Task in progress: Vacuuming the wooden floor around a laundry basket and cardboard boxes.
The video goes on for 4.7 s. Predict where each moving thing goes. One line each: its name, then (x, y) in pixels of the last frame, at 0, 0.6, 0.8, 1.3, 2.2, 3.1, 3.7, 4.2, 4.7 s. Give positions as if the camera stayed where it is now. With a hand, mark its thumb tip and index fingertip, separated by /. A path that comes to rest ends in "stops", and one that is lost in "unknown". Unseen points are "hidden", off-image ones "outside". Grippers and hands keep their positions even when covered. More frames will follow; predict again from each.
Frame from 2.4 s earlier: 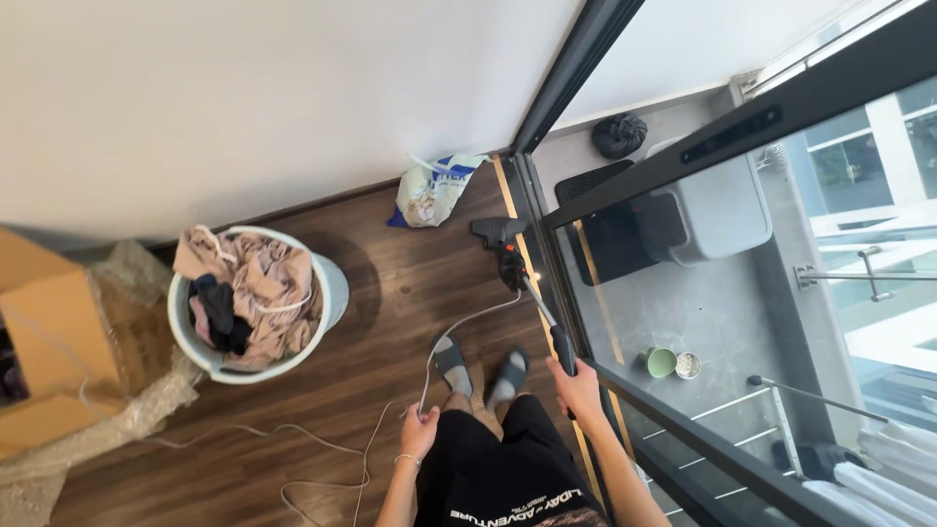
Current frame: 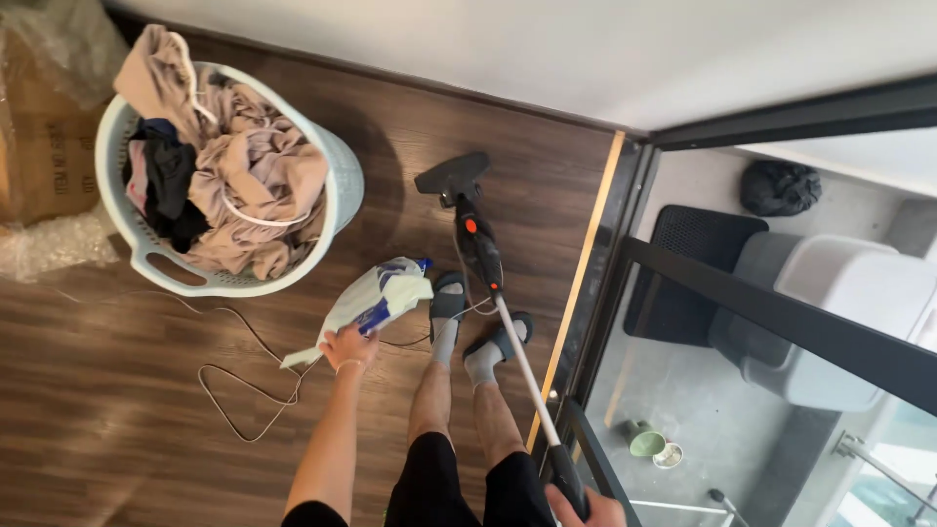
black corded stick vacuum: (480, 252) (389, 213) (397, 219) (467, 226) (622, 266) (641, 262) (618, 267) (510, 313) (475, 282)
white and blue litter bag: (373, 302) (370, 326) stops
left hand: (377, 332)/(362, 335) (401, 317)/(399, 304) (403, 308)/(416, 287) (480, 344)/(462, 303) (583, 379)/(575, 359) (551, 364)/(529, 339) (549, 363)/(527, 333) (537, 371)/(506, 337) (501, 338)/(475, 314)
right hand: (552, 493)/(564, 495) (406, 406)/(406, 436) (409, 415)/(418, 452) (446, 435)/(452, 474) (598, 457)/(590, 492) (618, 442)/(596, 479) (617, 458)/(600, 496) outside outside

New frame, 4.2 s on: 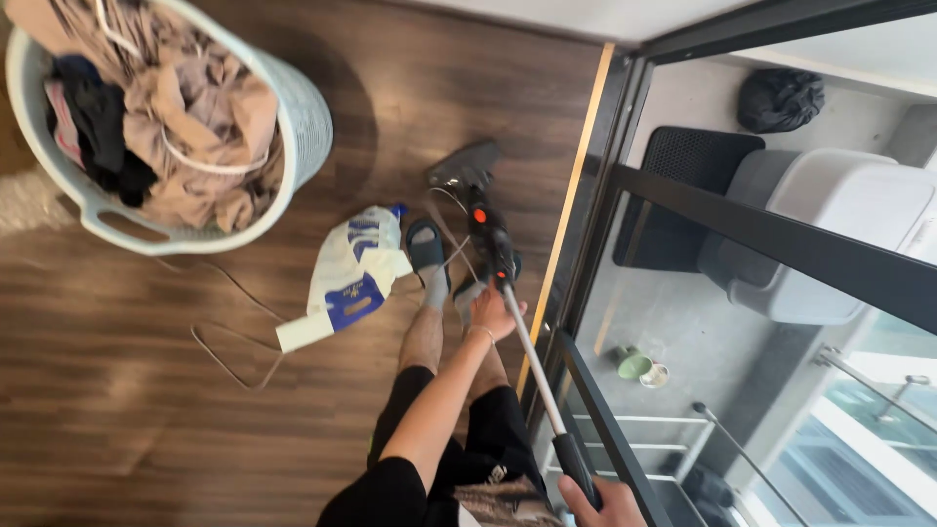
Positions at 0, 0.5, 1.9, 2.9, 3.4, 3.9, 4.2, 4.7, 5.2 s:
black corded stick vacuum: (493, 249) (455, 219) (537, 370) (557, 352) (555, 344) (536, 377) (554, 333) (514, 380) (534, 318)
left hand: (524, 305)/(492, 274) (485, 275)/(458, 253) (536, 449)/(527, 432) (510, 408)/(504, 390) (501, 409)/(496, 393) (505, 403)/(500, 384) (519, 405)/(513, 380) (497, 397)/(489, 378) (485, 378)/(485, 358)
right hand: (566, 475)/(581, 510) (496, 452)/(497, 479) outside (523, 520)/outside (540, 507)/outside outside (532, 485)/(520, 517) outside (507, 462)/(498, 495)

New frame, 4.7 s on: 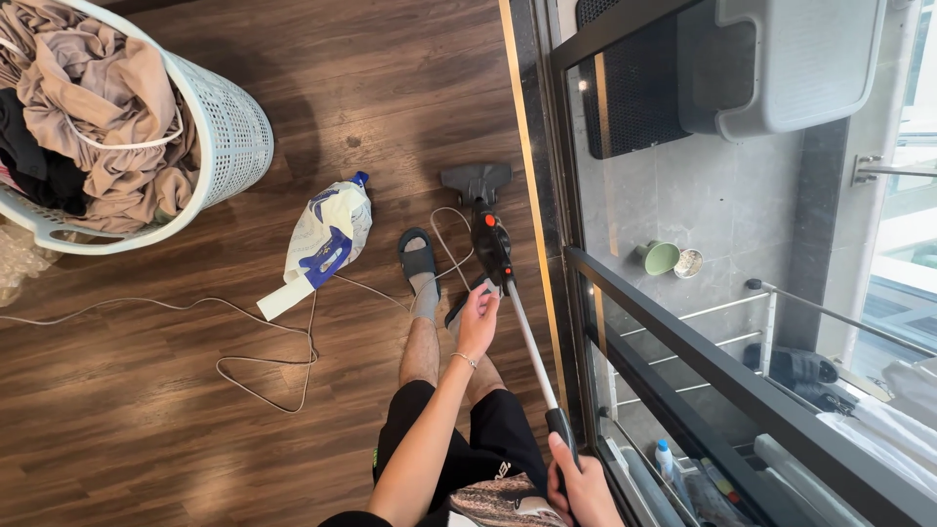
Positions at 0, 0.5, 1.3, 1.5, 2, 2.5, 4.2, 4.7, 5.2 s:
black corded stick vacuum: (496, 256) (468, 150) (340, 144) (317, 191) (222, 83) (334, 73) hidden hidden (392, 173)
white and blue litter bag: (329, 237) (329, 237) (329, 237) (329, 237) (329, 237) (333, 231) (412, 2) outside outside
left hand: (497, 296)/(487, 285) (473, 275)/(472, 262) (414, 281)/(405, 266) (376, 279)/(361, 265) (347, 273)/(305, 251) (362, 271)/(346, 253) outside (455, 127)/(444, 103) (439, 199)/(421, 210)
right hand: (553, 438)/(557, 485) (500, 318)/(505, 359) (416, 307)/(434, 345) (415, 352)/(443, 393) (328, 239)/(354, 277) (419, 263)/(420, 305) unknown

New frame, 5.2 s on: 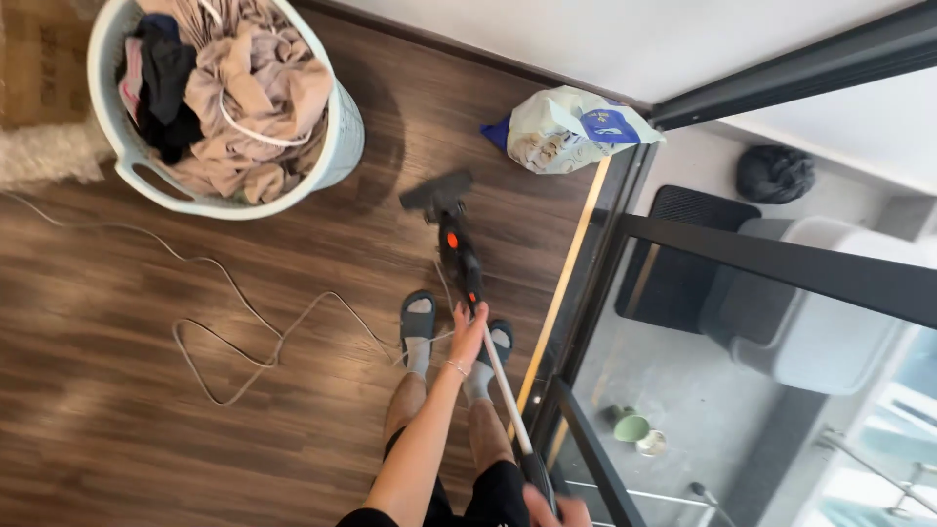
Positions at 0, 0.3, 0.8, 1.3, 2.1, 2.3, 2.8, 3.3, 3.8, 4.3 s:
black corded stick vacuum: (464, 271) (417, 210) (373, 186) (391, 169) (417, 168) (387, 172) (263, 126) (442, 256) (465, 267) (439, 270)
pale blue laundry basket with clothes: (223, 102) (223, 102) (223, 102) (262, 107) (245, 277) (250, 313) (226, 318) stops
left hand: (486, 306)/(461, 300) (459, 301)/(457, 288) (305, 267)/(304, 269) (270, 200)/(273, 205) (266, 361)/(255, 360) (267, 394)/(263, 395) (327, 368)/(329, 366) (459, 312)/(449, 306) (478, 314)/(462, 305) (479, 347)/(478, 349)
right hand: (528, 480)/(541, 518) (478, 378)/(488, 424) (453, 364)/(466, 407) (456, 371)/(471, 372) (538, 363)/(554, 350) (520, 349)/(536, 337) (384, 284)/(398, 302) (588, 451)/(604, 429) (622, 483)/(634, 458) (569, 469)/(583, 453)

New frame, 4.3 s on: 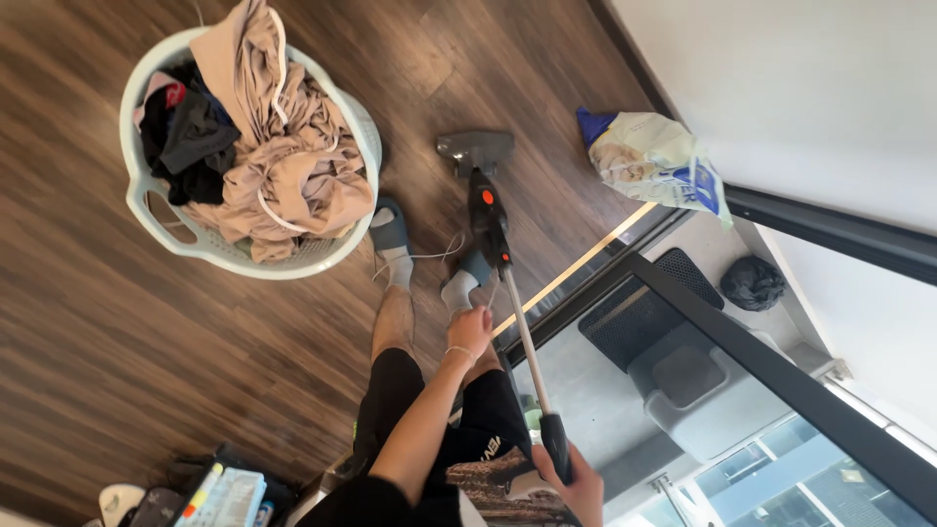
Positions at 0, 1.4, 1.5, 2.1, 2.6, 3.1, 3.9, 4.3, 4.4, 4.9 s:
black corded stick vacuum: (493, 231) (483, 432) (479, 437) (490, 435) (472, 458) (457, 377) (412, 131) (367, 4) outside outside
left hand: (492, 315)/(487, 316) (392, 460)/(393, 459) (396, 465)/(396, 465) (393, 468)/(391, 464) (368, 455)/(370, 453) (384, 420)/(386, 419) (405, 302)/(412, 305) (410, 257)/(423, 264) (421, 239)/(434, 245) (456, 198)/(463, 200)
right hand: (541, 453)/(551, 443) outside outside outside outside (480, 492)/(490, 472) (479, 312)/(492, 310) (555, 146)/(564, 151) (541, 67)/(561, 86) outside/(485, 35)

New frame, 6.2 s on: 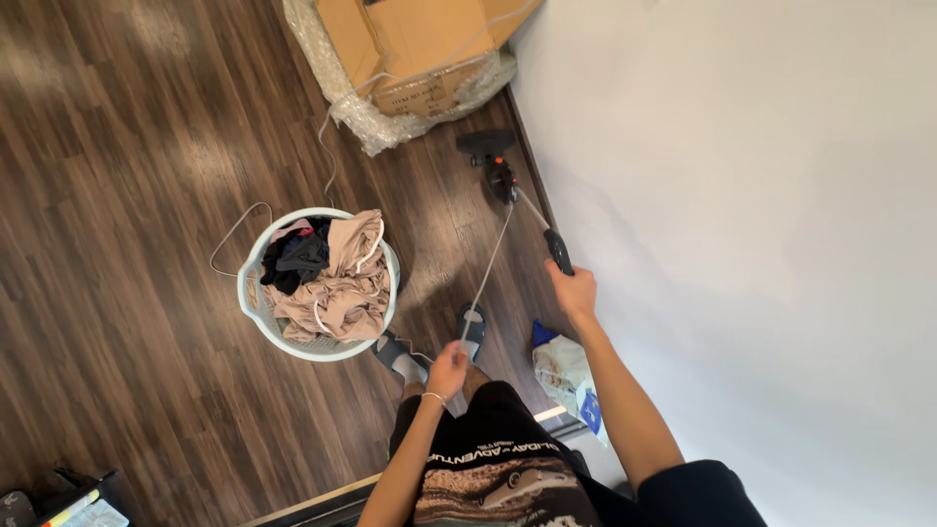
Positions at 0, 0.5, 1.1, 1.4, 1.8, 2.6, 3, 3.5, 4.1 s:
black corded stick vacuum: (502, 181) (477, 218) (432, 211) (439, 247) (484, 327) (483, 329) (472, 386) (477, 329) (405, 422)
left hand: (464, 350)/(460, 341) (451, 362)/(452, 366) (439, 377)/(438, 381) (433, 385)/(434, 385) (425, 404)/(427, 405) (420, 430)/(419, 421) (416, 442)/(418, 442) (448, 457)/(447, 455) (455, 465)/(464, 465)
right hand: (547, 261)/(556, 286) (523, 326)/(535, 337) (486, 306)/(497, 316) (485, 347)/(498, 355) (527, 445)/(531, 463) (508, 432)/(520, 449) (499, 477)/(508, 495) (514, 430)/(527, 441) (450, 526)/outside

